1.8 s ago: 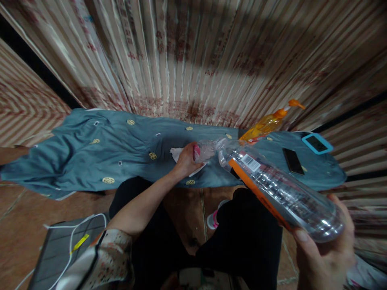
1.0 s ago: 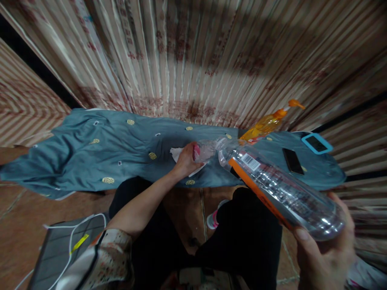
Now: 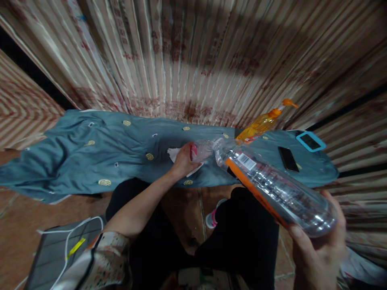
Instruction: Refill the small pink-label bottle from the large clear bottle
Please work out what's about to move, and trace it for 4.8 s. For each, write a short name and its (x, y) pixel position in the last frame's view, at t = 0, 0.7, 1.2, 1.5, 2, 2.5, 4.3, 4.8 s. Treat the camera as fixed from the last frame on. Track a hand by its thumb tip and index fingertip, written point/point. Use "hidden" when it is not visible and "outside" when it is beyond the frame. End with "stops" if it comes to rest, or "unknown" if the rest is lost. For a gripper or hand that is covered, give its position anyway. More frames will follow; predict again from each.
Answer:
right hand: (282, 218)/(327, 194) (283, 219)/(328, 194) (284, 225)/(329, 194) (284, 225)/(329, 194) (277, 225)/(329, 194) (280, 221)/(329, 193) unknown

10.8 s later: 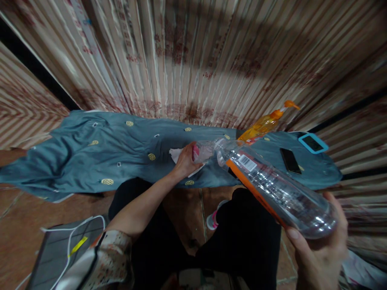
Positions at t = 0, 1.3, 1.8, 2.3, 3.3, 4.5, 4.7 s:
large clear bottle with orange label: (278, 191) (273, 192) (271, 192) (271, 192) stops
right hand: (276, 222)/(330, 194) (271, 220)/(318, 195) (269, 221)/(316, 195) (268, 221)/(316, 196) (268, 219)/(316, 198) (262, 222)/(315, 200) (263, 222)/(317, 201)

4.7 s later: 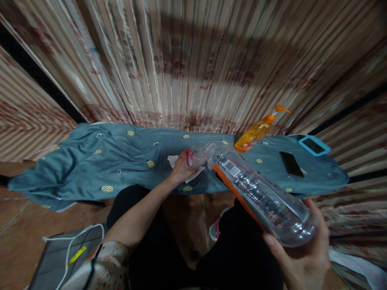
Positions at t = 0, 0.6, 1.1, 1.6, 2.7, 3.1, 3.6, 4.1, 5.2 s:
right hand: (258, 227)/(312, 203) (257, 228)/(317, 204) (254, 228)/(317, 206) (256, 227)/(314, 205) (254, 226)/(310, 203) (254, 226)/(313, 206) (256, 227)/(315, 206) (254, 228)/(316, 207) (253, 232)/(319, 210)

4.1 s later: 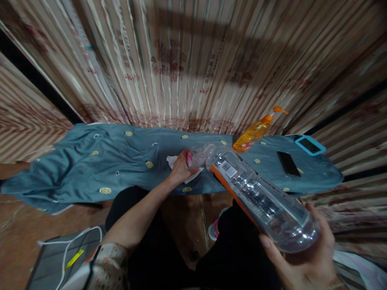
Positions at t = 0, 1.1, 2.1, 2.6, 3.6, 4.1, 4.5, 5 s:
large clear bottle with orange label: (264, 200) (265, 201) (265, 201) (264, 200) (252, 189) (257, 192) (263, 202) (262, 198)
right hand: (254, 228)/(314, 207) (253, 232)/(317, 209) (254, 231)/(318, 207) (254, 231)/(315, 208) (252, 217)/(287, 193) (256, 218)/(293, 194) (257, 228)/(299, 206) (259, 226)/(305, 203)

